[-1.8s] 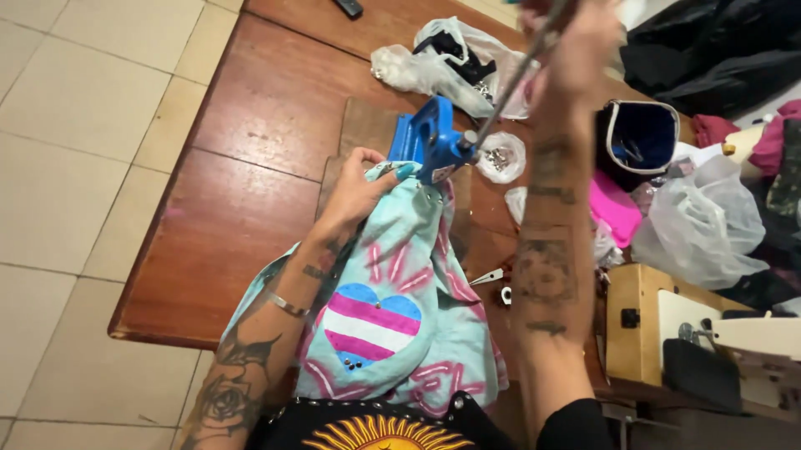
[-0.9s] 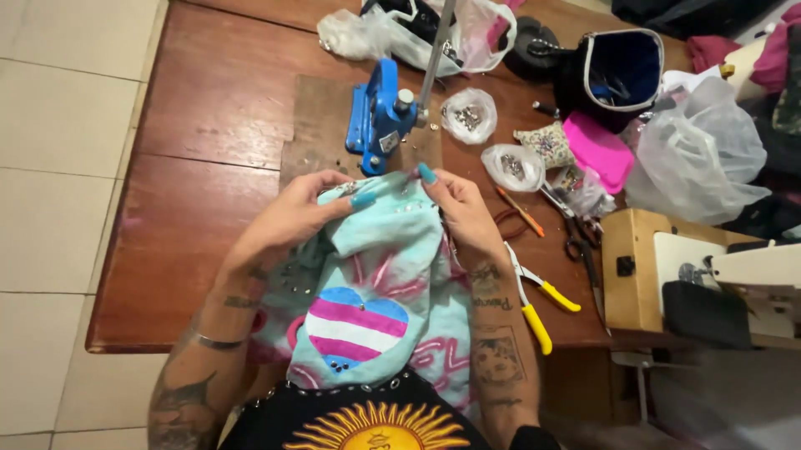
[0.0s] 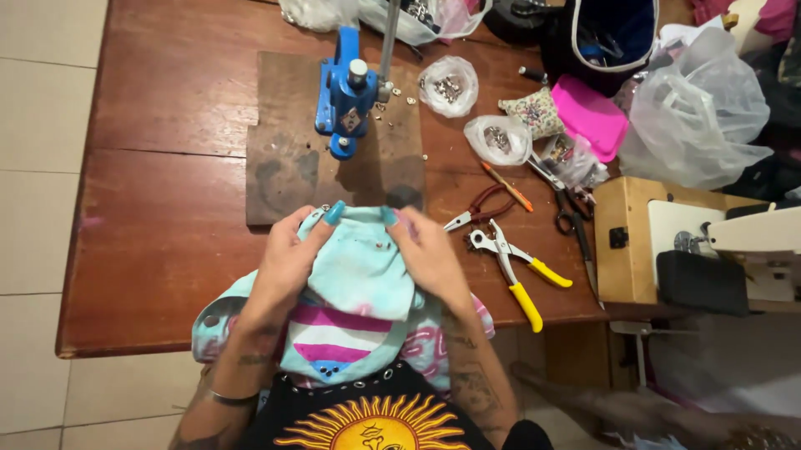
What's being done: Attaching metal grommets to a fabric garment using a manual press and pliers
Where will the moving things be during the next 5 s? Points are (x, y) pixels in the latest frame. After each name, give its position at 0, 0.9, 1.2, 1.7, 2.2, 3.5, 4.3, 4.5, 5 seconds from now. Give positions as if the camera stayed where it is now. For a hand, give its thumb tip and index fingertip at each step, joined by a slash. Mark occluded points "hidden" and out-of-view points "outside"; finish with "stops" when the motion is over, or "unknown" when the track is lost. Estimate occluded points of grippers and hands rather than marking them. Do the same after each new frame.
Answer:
light blue garment with pink print and striped heart: (360, 297) (344, 292) (349, 301) (352, 314) (344, 317) (348, 291) (337, 297) (338, 301) (328, 304)
left hand: (337, 216)/(331, 232) (337, 233)/(332, 228) (345, 261)/(333, 253) (352, 268)/(332, 253) (350, 264)/(342, 250) (332, 243)/(324, 248) (314, 272)/(330, 274) (310, 275)/(331, 276) (300, 268)/(324, 271)
right hand: (392, 221)/(389, 229) (387, 136)/(385, 127) (357, 206)/(353, 200) (365, 198)/(361, 195) (380, 242)/(375, 242) (392, 290)/(393, 297) (366, 246)/(367, 242) (368, 249)/(366, 245) (357, 253)/(352, 253)

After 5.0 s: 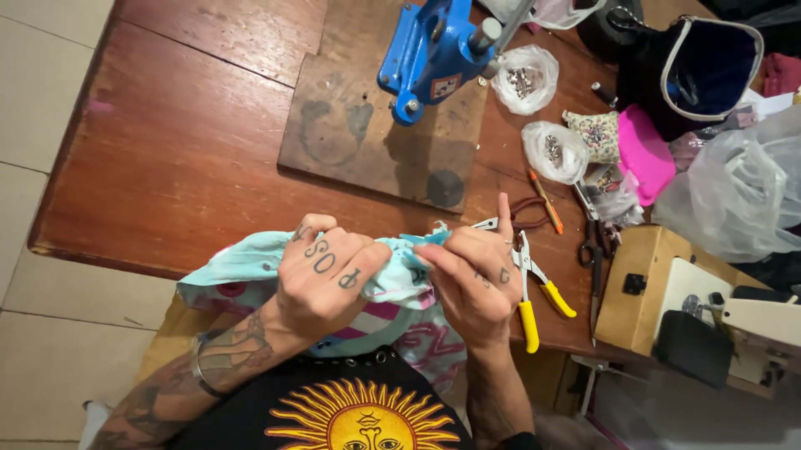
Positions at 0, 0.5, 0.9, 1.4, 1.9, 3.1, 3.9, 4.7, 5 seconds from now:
light blue garment with pink print and striped heart: (382, 295) (371, 301) (372, 303) (372, 298) (381, 295) (371, 296) (385, 294) (406, 267) (397, 274)
left hand: (371, 251)/(384, 256) (377, 237)/(392, 243) (385, 247)/(389, 249) (390, 247)/(384, 244) (400, 258)/(381, 244) (395, 260)/(383, 249) (420, 276)/(404, 256) (389, 206)/(384, 191) (374, 200)/(371, 188)
right hand: (424, 245)/(417, 243) (390, 293)/(404, 252) (405, 268)/(401, 249) (420, 254)/(408, 244) (426, 238)/(425, 236) (423, 247)/(427, 245) (428, 231)/(445, 235) (517, 163)/(520, 152) (586, 162)/(592, 166)

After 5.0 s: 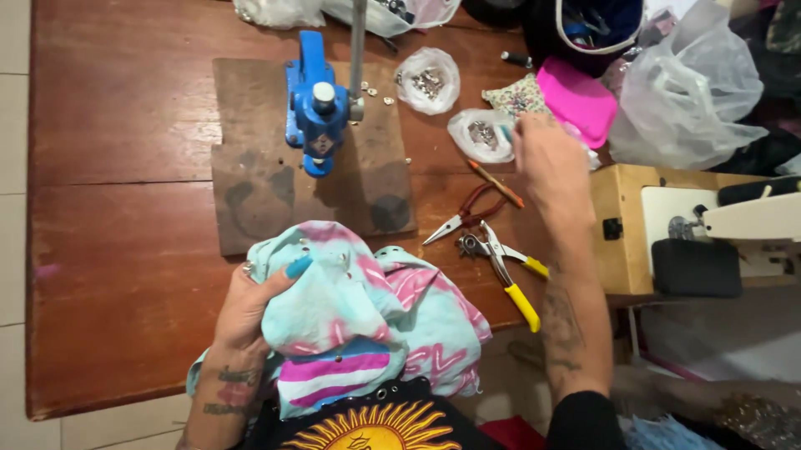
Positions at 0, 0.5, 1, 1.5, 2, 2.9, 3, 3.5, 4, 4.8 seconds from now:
light blue garment with pink print and striped heart: (357, 320) (343, 316) (343, 320) (328, 325) (324, 324) (312, 327) (312, 330) (324, 350) (324, 356) (327, 358)
left hand: (308, 262)/(304, 250) (301, 261)/(296, 252) (293, 275)/(295, 249) (291, 272)/(287, 257) (292, 271)/(289, 262) (310, 282)/(292, 282) (320, 293)/(303, 297) (336, 305)/(312, 318) (328, 314)/(307, 329) (329, 318)/(305, 337)
right hand: (508, 138)/(517, 138) (490, 115)/(501, 111) (416, 74)/(427, 72) (411, 119)/(412, 117) (356, 199)/(362, 187) (342, 270)/(335, 255) (338, 303)/(326, 281) (343, 326)/(338, 307) (351, 330)/(345, 312) (353, 333)/(343, 316)

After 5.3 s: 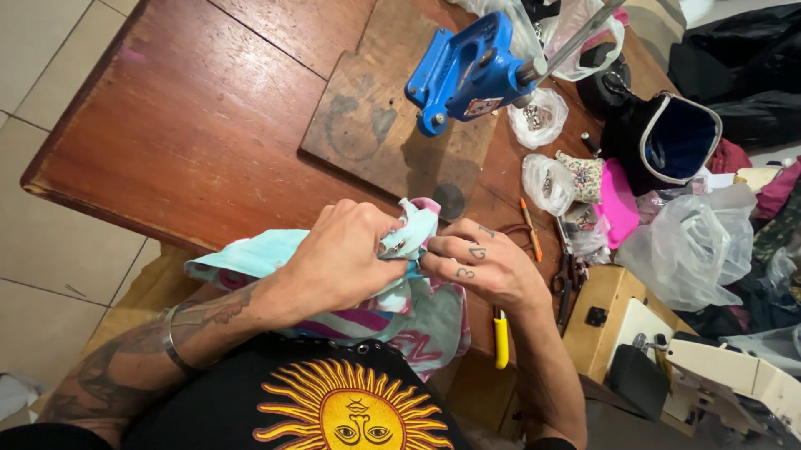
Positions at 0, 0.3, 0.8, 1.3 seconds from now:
light blue garment with pink print and striped heart: (392, 290) (394, 294) (399, 295) (412, 302)
left hand: (409, 257)/(381, 262) (404, 267)/(383, 271) (418, 271)/(385, 274) (408, 282)/(391, 290)
right hand: (442, 280)/(422, 265) (443, 276)/(420, 269) (445, 268)/(428, 266) (435, 263)/(430, 262)

